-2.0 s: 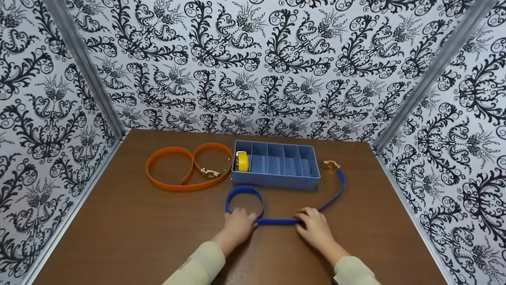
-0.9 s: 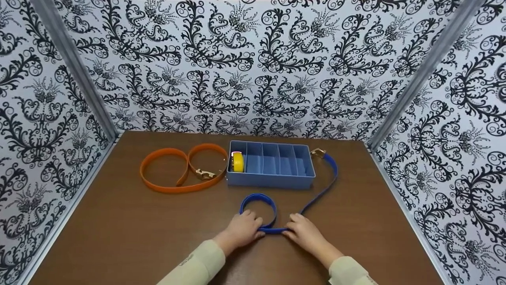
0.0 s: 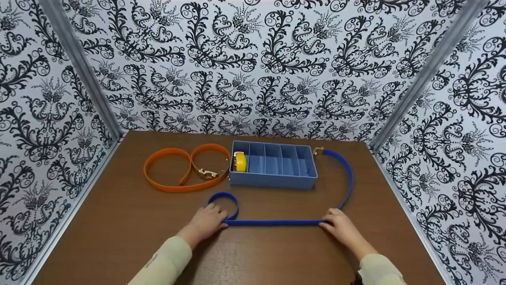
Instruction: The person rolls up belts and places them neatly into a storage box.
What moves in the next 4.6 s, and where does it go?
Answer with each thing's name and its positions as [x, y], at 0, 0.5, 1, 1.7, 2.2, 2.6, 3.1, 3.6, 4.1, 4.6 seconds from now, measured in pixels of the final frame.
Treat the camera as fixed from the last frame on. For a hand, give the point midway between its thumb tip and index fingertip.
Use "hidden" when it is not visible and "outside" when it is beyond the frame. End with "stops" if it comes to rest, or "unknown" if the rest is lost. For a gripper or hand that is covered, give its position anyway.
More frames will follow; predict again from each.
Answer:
blue belt with gold buckle: [285, 223] [283, 227] [294, 203] [293, 201] [292, 199] [292, 200] [291, 200] [288, 205] [298, 205] [285, 219]
left hand: [226, 224] [232, 223] [255, 227] [261, 225] [255, 226] [256, 222] [250, 215] [232, 203] [217, 204] [222, 214]
right hand: [321, 225] [304, 223] [271, 225] [266, 228] [266, 228] [266, 228] [266, 232] [275, 238] [287, 236] [293, 223]

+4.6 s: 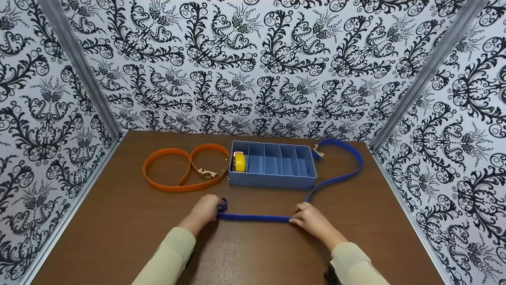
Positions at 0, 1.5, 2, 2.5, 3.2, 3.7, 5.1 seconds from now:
blue belt with gold buckle: [285, 219] [282, 211] [282, 209] [293, 200] [291, 191] [294, 191] [306, 200]
left hand: [221, 214] [226, 226] [228, 222] [236, 223] [255, 224] [256, 219] [251, 212]
right hand: [292, 223] [291, 215] [291, 206] [265, 218] [261, 222] [260, 220] [254, 222]

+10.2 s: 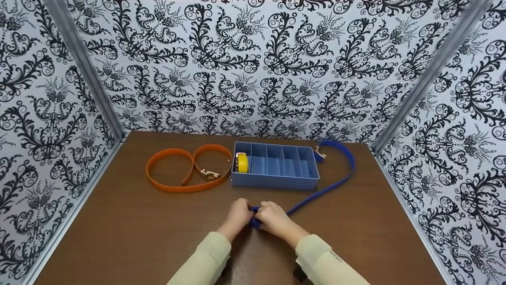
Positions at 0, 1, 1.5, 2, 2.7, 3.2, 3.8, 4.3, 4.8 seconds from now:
left hand: [252, 215] [257, 214] [257, 208] [260, 209] [261, 210] [253, 209] stops

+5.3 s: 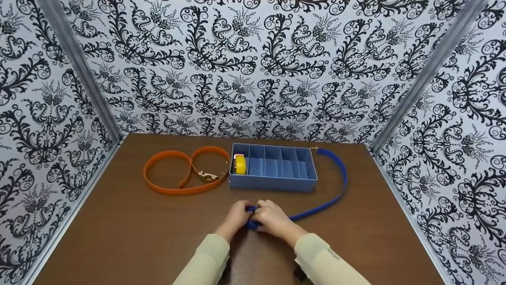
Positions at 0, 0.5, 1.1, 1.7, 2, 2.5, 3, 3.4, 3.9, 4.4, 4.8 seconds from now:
blue belt with gold buckle: [305, 214] [302, 206] [299, 209] [300, 216] [301, 216] [300, 211] [297, 216] [296, 218] [258, 221] [254, 222] [253, 212]

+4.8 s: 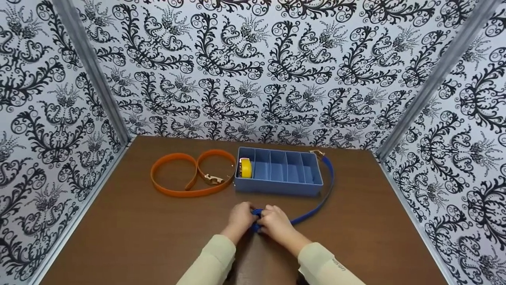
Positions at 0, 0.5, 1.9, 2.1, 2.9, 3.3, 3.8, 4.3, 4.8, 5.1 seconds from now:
blue belt with gold buckle: [258, 216] [257, 217] [257, 217] [256, 216] [261, 226] [260, 226] [261, 218] [262, 221] [264, 226] [264, 226]
right hand: [260, 230] [259, 230] [263, 231] [262, 232] [265, 233] [265, 231] [266, 231] [264, 232] [269, 232] [269, 231]

